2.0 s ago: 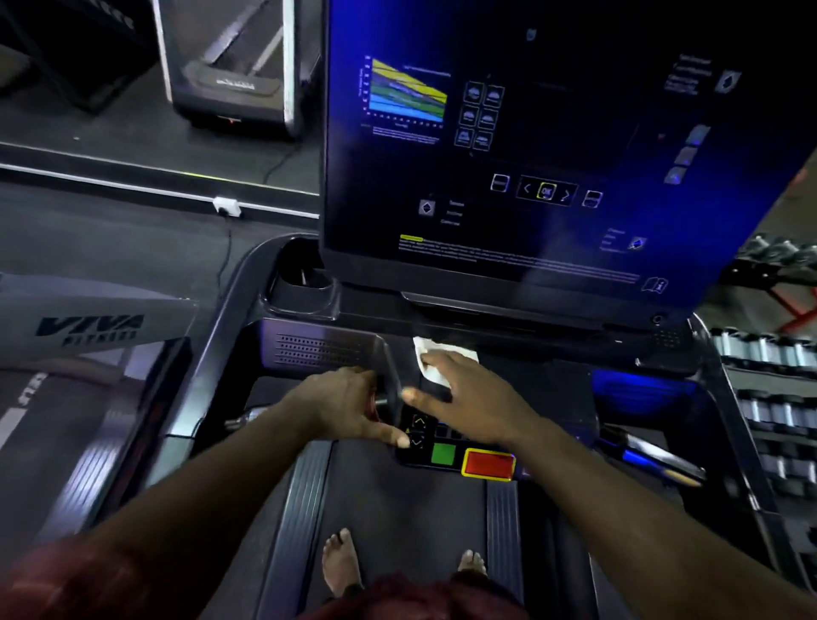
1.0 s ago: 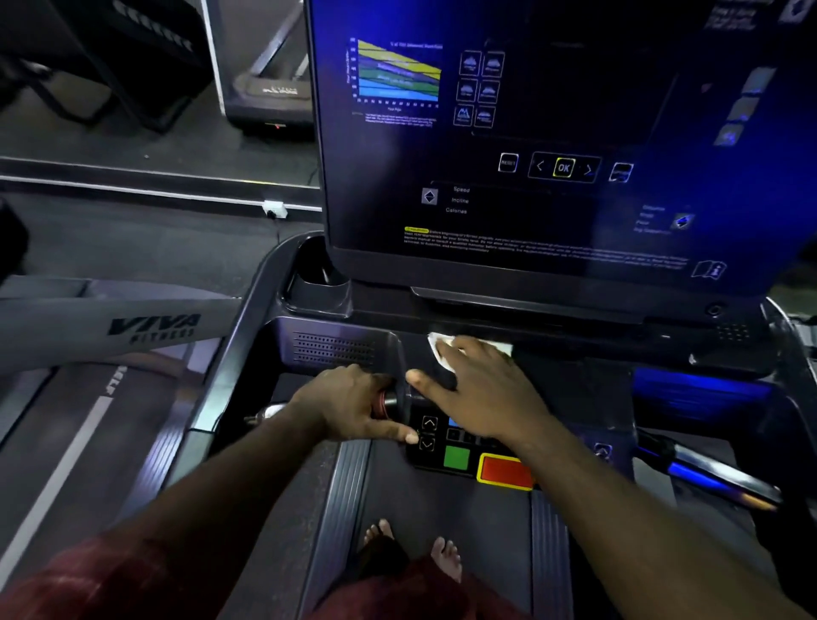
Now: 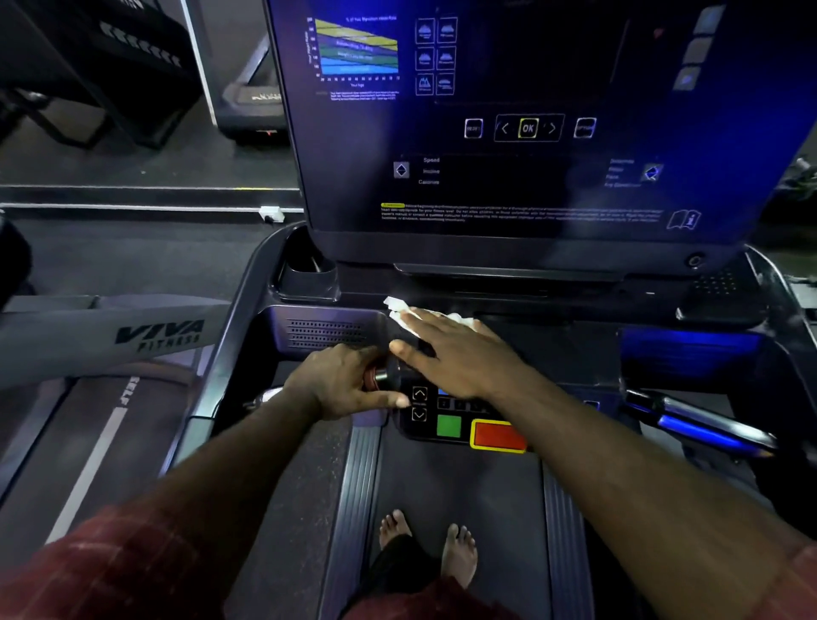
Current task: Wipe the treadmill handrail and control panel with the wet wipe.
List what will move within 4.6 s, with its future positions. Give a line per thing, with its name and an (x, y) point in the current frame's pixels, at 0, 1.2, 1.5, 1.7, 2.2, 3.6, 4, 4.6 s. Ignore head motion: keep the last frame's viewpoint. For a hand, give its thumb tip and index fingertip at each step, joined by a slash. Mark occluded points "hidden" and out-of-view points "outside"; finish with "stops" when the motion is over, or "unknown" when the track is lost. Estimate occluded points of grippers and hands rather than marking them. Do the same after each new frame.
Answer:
white wet wipe: (424, 320) (604, 364) (593, 328) (598, 329) (565, 351) (277, 295) (196, 356) (191, 378)
left hand: (407, 400)/(380, 364) (510, 351)/(494, 335) (509, 352)/(492, 337) (509, 352)/(491, 338) (472, 339)/(464, 337) (234, 401)/(187, 376) (235, 420)/(201, 424) (234, 414)/(202, 436)
right hand: (393, 346)/(401, 308) (556, 405)/(585, 358) (566, 334)/(560, 328) (575, 336)/(592, 325) (499, 390)/(542, 349) (286, 300)/(277, 295) (216, 374)/(193, 360) (224, 388)/(192, 387)

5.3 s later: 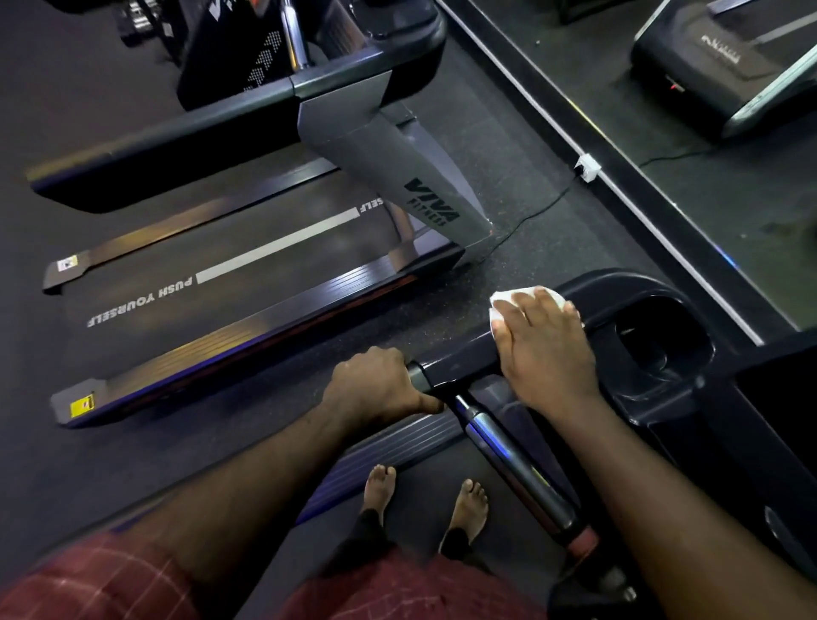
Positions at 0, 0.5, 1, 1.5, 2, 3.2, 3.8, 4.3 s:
white wet wipe: (525, 304) (513, 319) (451, 342) (528, 302) (632, 273) (560, 341) (615, 356) (611, 347)
left hand: (450, 404)/(406, 382) (457, 405)/(412, 384) (442, 404)/(420, 374) (467, 327)/(461, 328) (521, 285)/(529, 326) (536, 280)/(541, 318) (568, 321)/(547, 309) (574, 345)/(543, 312)
right hand: (506, 325)/(508, 308) (496, 352)/(488, 319) (428, 369)/(434, 344) (476, 317)/(526, 293) (587, 254)/(660, 263) (483, 378)/(560, 347) (539, 350)/(630, 371) (522, 375)/(609, 344)

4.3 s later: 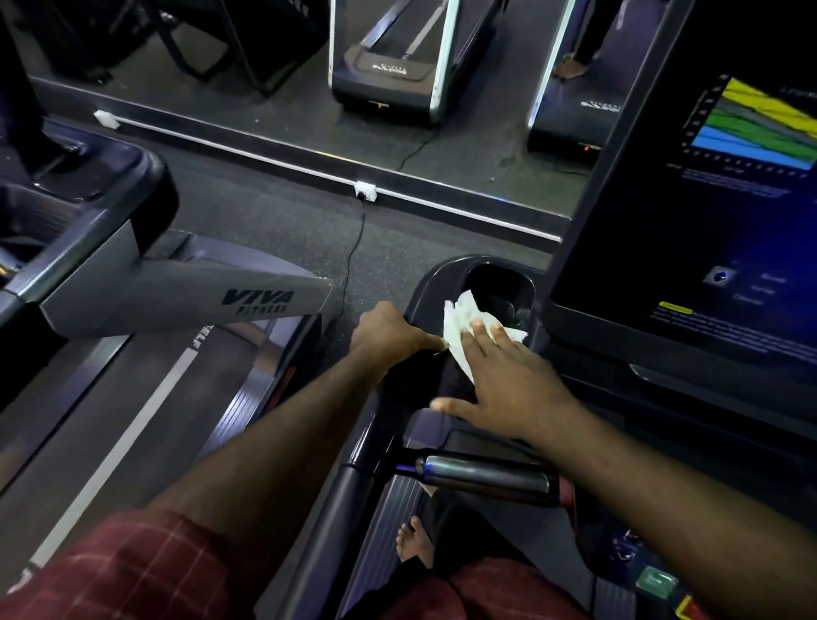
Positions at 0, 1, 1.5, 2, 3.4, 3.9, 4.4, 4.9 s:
white wet wipe: (472, 331) (480, 280) (483, 302) (492, 298) (472, 407) (424, 397) (469, 408) (513, 412)
left hand: (449, 346)/(410, 338) (443, 344)/(396, 327) (450, 345)/(398, 328) (446, 344)/(398, 331) (443, 509)/(373, 427) (444, 512)/(367, 419) (448, 530)/(439, 444) (457, 536)/(425, 433)
right hand: (431, 403)/(470, 328) (433, 335)/(447, 312) (421, 316)/(479, 321) (422, 310)/(488, 293) (513, 433)/(491, 424) (471, 425)/(452, 412) (495, 429)/(454, 426) (552, 446)/(504, 435)

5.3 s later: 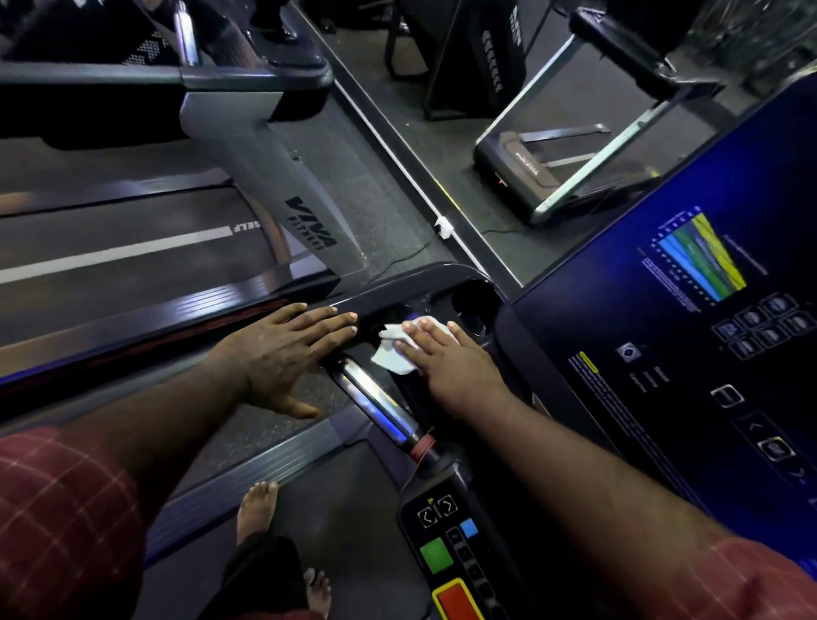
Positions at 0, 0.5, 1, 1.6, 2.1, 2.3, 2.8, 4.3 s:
white wet wipe: (407, 345) (437, 433) (444, 434) (453, 435) (475, 432) (467, 440) (422, 425) (339, 357)
left hand: (329, 413)/(355, 318) (326, 421)/(353, 324) (329, 416)/(358, 337) (333, 416)/(361, 337) (347, 431)/(371, 351) (319, 393)/(347, 313) (317, 376)/(341, 301) (316, 370)/(324, 280)
right hand: (420, 365)/(399, 336) (458, 432)/(459, 430) (438, 461)/(445, 455) (438, 450)/(437, 436) (440, 441)/(481, 408) (455, 452)/(458, 422) (414, 445)/(408, 411) (333, 350)/(334, 360)

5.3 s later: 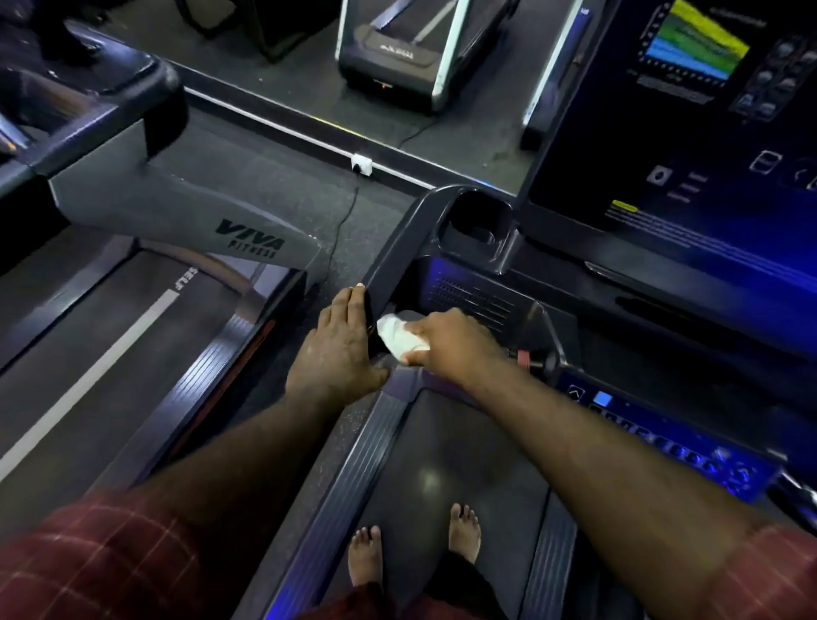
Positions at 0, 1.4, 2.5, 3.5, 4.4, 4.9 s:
white wet wipe: (402, 337) (481, 349) (434, 341) (412, 333) (469, 388) (491, 338)
left hand: (393, 371)/(355, 281) (396, 374)/(362, 282) (379, 352)/(358, 287) (366, 335)/(358, 289) (379, 340)/(352, 282) (383, 341)/(352, 284)
right hand: (404, 366)/(404, 332) (447, 389)/(489, 351) (421, 377)/(428, 340) (439, 348)/(421, 315) (492, 376)/(491, 368) (479, 366)/(480, 357)

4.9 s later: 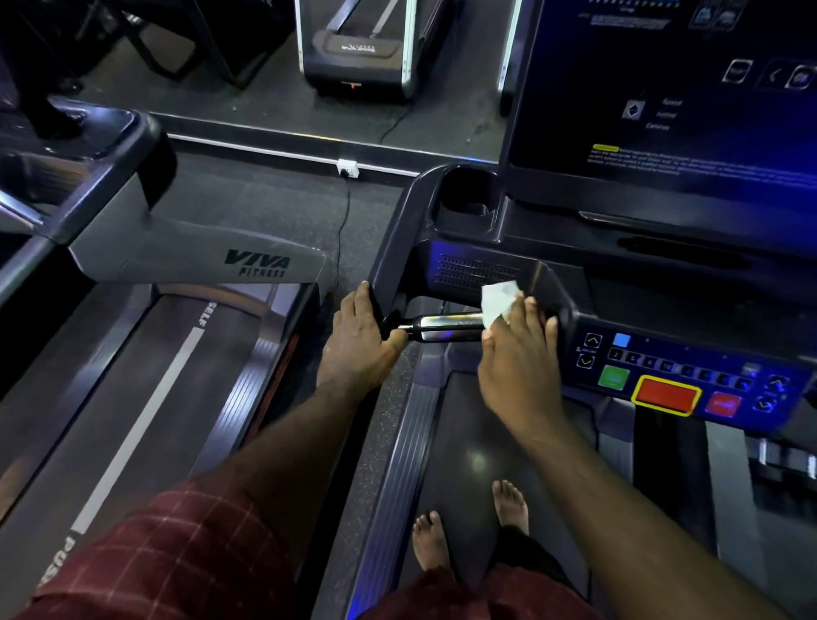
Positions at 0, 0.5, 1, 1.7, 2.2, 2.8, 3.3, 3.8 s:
white wet wipe: (502, 304) (531, 312) (483, 321) (362, 323) (350, 337) (353, 339) (360, 317) (358, 320)
left hand: (400, 328)/(360, 282) (398, 330)/(358, 282) (374, 406)/(317, 387) (341, 460)/(310, 469) (317, 458)/(310, 476) (317, 459)/(305, 475) (314, 467)/(301, 476) (314, 468)/(305, 477)
right hand: (496, 333)/(495, 325) (553, 354)/(551, 310) (496, 304)/(480, 311) (365, 357)/(349, 332) (357, 352)/(344, 345) (339, 367)/(325, 354) (353, 345)/(342, 334) (353, 345)/(338, 330)

